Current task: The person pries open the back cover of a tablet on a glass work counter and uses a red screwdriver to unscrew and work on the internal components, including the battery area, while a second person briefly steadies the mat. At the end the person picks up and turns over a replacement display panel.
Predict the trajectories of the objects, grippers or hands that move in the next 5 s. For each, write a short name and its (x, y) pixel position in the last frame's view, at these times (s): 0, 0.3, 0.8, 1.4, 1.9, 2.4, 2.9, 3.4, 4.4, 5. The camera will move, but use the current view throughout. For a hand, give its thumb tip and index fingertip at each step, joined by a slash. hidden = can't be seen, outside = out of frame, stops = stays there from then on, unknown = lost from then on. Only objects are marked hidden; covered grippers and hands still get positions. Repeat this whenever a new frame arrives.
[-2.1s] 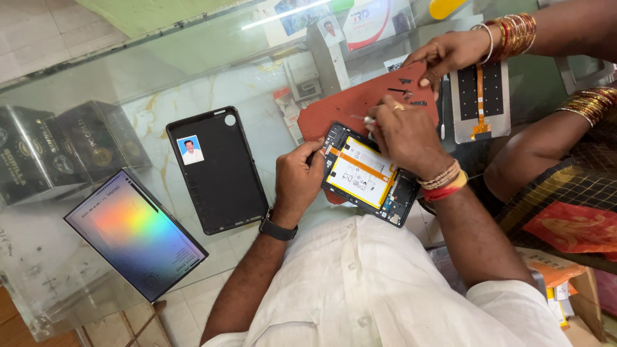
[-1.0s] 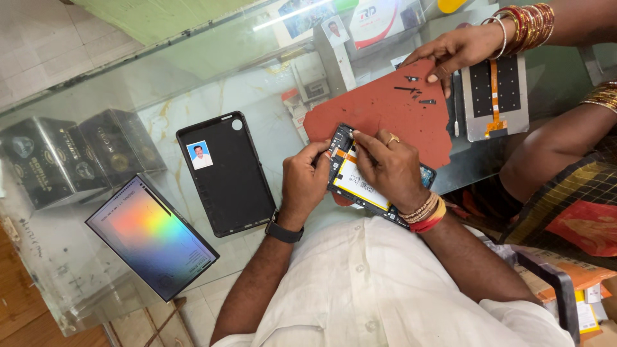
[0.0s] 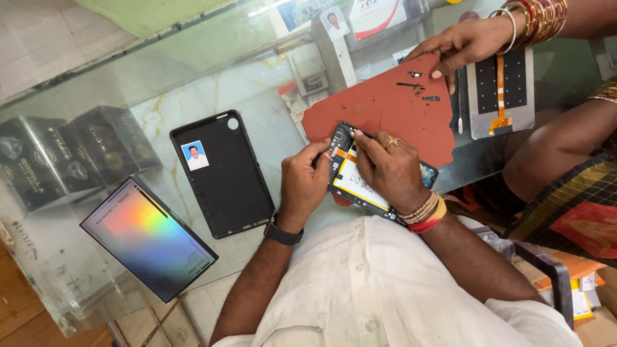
opened tablet with exposed battery: (375, 174) (375, 174) (377, 174) (378, 176) (378, 175) (379, 175) (382, 177) (379, 171) (382, 183) (381, 191)
red screwdriver: (365, 138) (365, 136) (366, 135) (374, 139) (373, 138) (371, 138) (379, 142) (373, 134) (368, 128) (349, 152)
left hand: (325, 154)/(330, 142) (325, 150)/(328, 137) (326, 150)/(330, 137) (327, 154)/(332, 141) (327, 152)/(331, 139) (328, 152)/(332, 139) (331, 156)/(335, 143) (328, 151)/(331, 136) (331, 156)/(334, 145) (330, 164)/(334, 153)
right hand: (360, 148)/(357, 133) (360, 146)/(357, 130) (362, 145)/(359, 130) (369, 147)/(368, 133) (366, 146)/(366, 134) (365, 144)/(364, 131) (372, 149)/(372, 135) (367, 142)/(365, 129) (365, 134)/(368, 116) (355, 143)/(353, 135)

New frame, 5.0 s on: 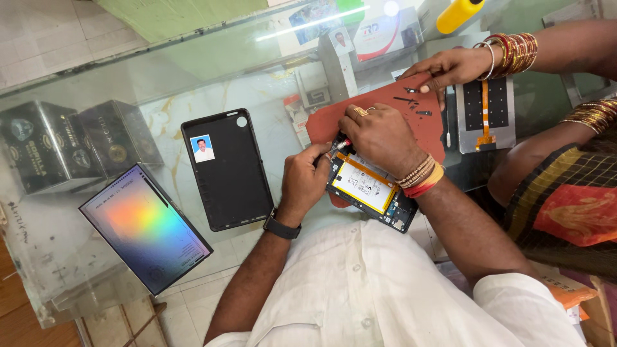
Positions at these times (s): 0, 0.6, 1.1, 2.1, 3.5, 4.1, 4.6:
red screwdriver: (344, 144) (348, 145) (408, 118) (451, 109) (363, 141) (352, 157) (364, 138)
right hand: (350, 136)/(348, 128) (354, 135)/(353, 127) (406, 112)/(401, 106) (439, 111)/(442, 93) (362, 147)/(361, 137) (352, 166)/(350, 157) (360, 143)/(360, 134)

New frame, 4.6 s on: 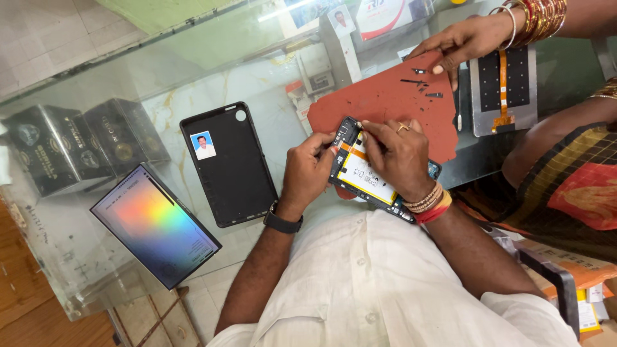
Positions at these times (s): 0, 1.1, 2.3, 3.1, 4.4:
opened tablet with exposed battery: (380, 170) (378, 167) (383, 172) (378, 171) (363, 170)
red screwdriver: (368, 129) (368, 130) hidden (478, 143) (446, 116)
left hand: (334, 148)/(337, 139) (332, 144)/(338, 137) (335, 148)/(339, 137) (326, 154)/(331, 141) (313, 167)/(324, 156)
right hand: (364, 135)/(363, 126) (365, 135)/(365, 124) (367, 144)/(364, 126) (474, 145)/(474, 141) (444, 121)/(431, 113)

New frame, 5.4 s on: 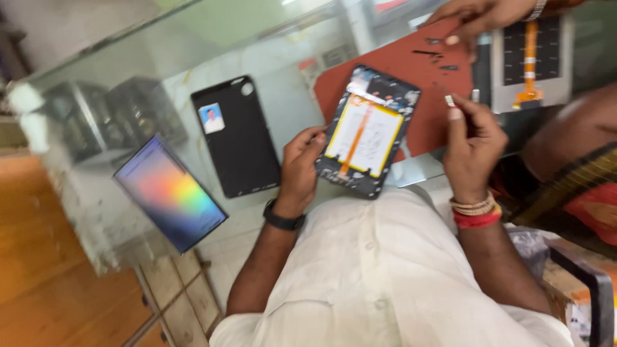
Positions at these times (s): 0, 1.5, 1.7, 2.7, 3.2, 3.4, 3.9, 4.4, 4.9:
red screwdriver: (452, 106) (338, 177) (343, 157) (384, 75) (411, 92) (418, 95) (432, 108) (422, 101) (406, 89)
left hand: (322, 134)/(332, 128) (285, 134)/(335, 120) (288, 134)/(333, 122) (326, 135)/(337, 120) (321, 136)/(332, 121) (322, 136)/(334, 123) (355, 131)/(352, 132) (354, 135)/(352, 130) (356, 131)/(351, 126)
right hand: (453, 112)/(451, 103) (341, 180)/(340, 171) (346, 160)/(347, 154) (380, 77)/(384, 74) (407, 91)/(412, 90) (413, 96)/(420, 94) (427, 108)/(433, 110) (415, 101)/(421, 101) (400, 91)/(404, 88)

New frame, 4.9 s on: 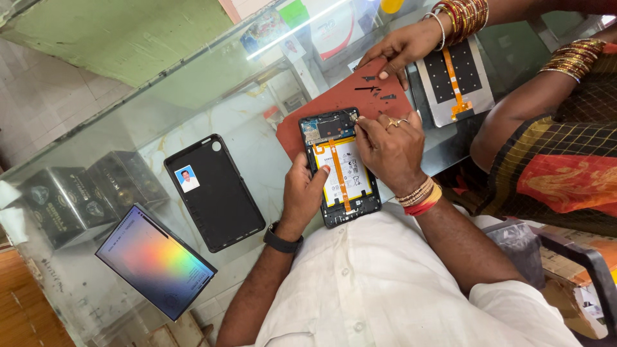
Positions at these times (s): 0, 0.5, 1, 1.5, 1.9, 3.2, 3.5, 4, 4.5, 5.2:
opened tablet with exposed battery: (339, 167) (340, 166) (340, 167) (336, 175) (315, 189) (291, 174) (291, 173) (287, 173) (279, 175) (258, 174)
red screwdriver: (362, 122) (371, 118) (374, 131) (381, 198) (376, 262) (352, 208) (354, 208) (313, 165) (272, 137) (344, 194)
left hand: (328, 166)/(323, 163) (327, 166)/(324, 161) (329, 165)/(323, 167) (324, 174)/(318, 176) (304, 189)/(296, 188) (286, 185)/(277, 169) (286, 184)/(276, 169) (286, 182)/(276, 167) (285, 181)/(275, 166) (263, 194)/(250, 179)
right hand: (358, 125)/(360, 121) (366, 119)/(370, 122) (371, 133)/(377, 136) (378, 199)/(383, 203) (368, 256)/(373, 259) (348, 206)/(349, 204) (351, 207)/(352, 206) (311, 167)/(308, 163) (266, 136)/(267, 134) (357, 185)/(353, 180)

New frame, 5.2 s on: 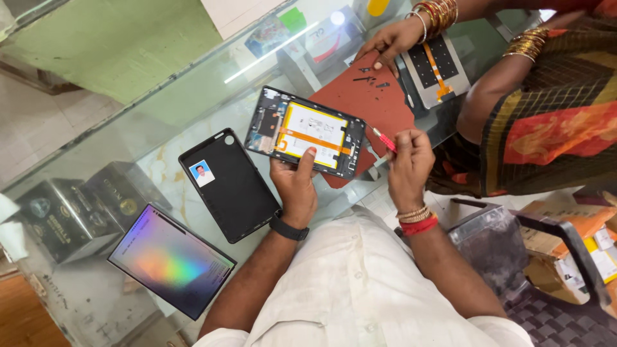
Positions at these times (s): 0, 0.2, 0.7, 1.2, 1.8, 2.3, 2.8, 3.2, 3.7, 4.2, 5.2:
opened tablet with exposed battery: (306, 132) (303, 134) (291, 140) (300, 143) (351, 142) (368, 129) (363, 120) (360, 112) (352, 105) (355, 109) (356, 108)
red screwdriver: (387, 142) (391, 142) (364, 164) (392, 160) (434, 115) (442, 100) (446, 92) (403, 64) (379, 63) (371, 70) (364, 74)
left hand: (312, 150)/(296, 139) (309, 154)/(293, 141) (299, 160)/(288, 151) (303, 162)/(288, 151) (346, 147)/(340, 137) (355, 130)/(345, 140) (344, 120)/(338, 130) (342, 116)/(327, 121) (338, 114)/(329, 115) (341, 120)/(331, 120) (340, 118)/(333, 119)
right hand: (399, 130)/(393, 128) (386, 147)/(379, 146) (348, 166)/(339, 162) (373, 160)/(374, 156) (433, 112)/(434, 111) (435, 101)/(440, 90) (431, 97)/(437, 88) (398, 66)/(396, 58) (376, 70)/(382, 40) (368, 78)/(374, 49) (357, 81)/(360, 60)

